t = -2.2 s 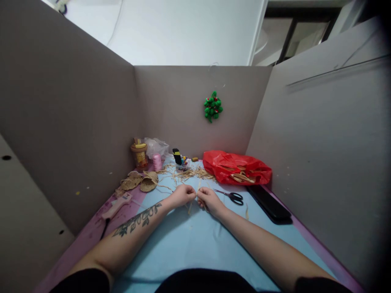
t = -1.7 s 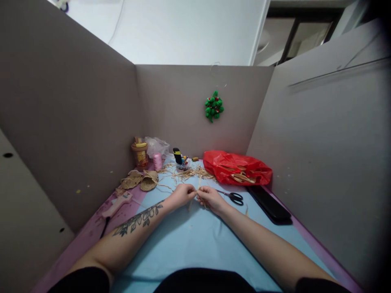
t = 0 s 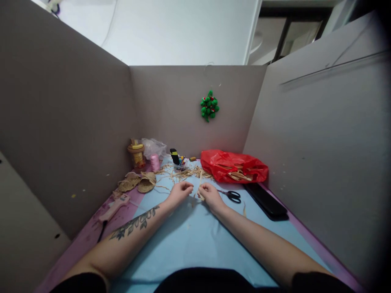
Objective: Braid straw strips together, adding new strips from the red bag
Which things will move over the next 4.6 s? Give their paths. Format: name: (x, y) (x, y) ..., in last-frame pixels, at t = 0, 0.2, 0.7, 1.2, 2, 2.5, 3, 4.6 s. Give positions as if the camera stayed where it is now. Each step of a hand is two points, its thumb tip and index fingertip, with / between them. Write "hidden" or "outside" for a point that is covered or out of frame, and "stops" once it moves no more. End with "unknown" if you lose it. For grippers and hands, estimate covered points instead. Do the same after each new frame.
straw strip braid: (199, 192) (198, 194) (195, 193) (194, 190) (192, 194) (194, 194) stops
left hand: (195, 189)/(195, 190) (199, 194)/(196, 194) (197, 193)/(194, 198) (194, 190)/(192, 194) (194, 190)/(192, 194) (196, 189)/(194, 195) (194, 191)/(193, 195) (198, 196)/(197, 196)
right hand: (199, 189)/(201, 191) (197, 190)/(199, 192) (196, 191)/(198, 193) (197, 190)/(199, 193) (192, 198)/(190, 199) (194, 192)/(197, 192) stops

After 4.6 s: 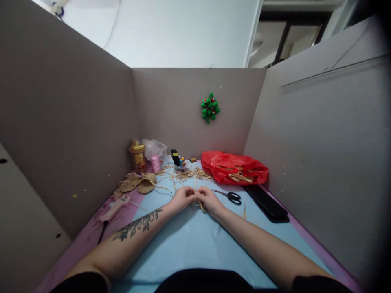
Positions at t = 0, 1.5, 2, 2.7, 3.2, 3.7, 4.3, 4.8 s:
left hand: (198, 197)/(197, 197) (199, 195)/(195, 199) (198, 194)/(195, 198) (195, 192)/(192, 196) (192, 187)/(190, 193) (194, 192)/(193, 197) (194, 193)/(196, 195) (197, 197)/(198, 200)

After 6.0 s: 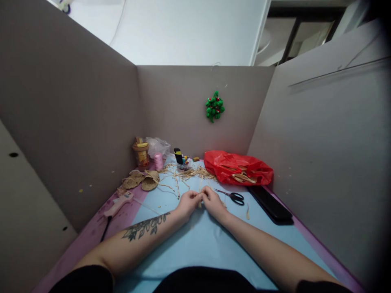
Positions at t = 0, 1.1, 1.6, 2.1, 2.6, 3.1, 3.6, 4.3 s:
left hand: (204, 194)/(201, 199) (202, 192)/(201, 198) (201, 193)/(201, 197) (201, 193)/(201, 198) (201, 192)/(200, 195) (197, 189)/(195, 192) (199, 186)/(195, 190) (203, 190)/(198, 192)

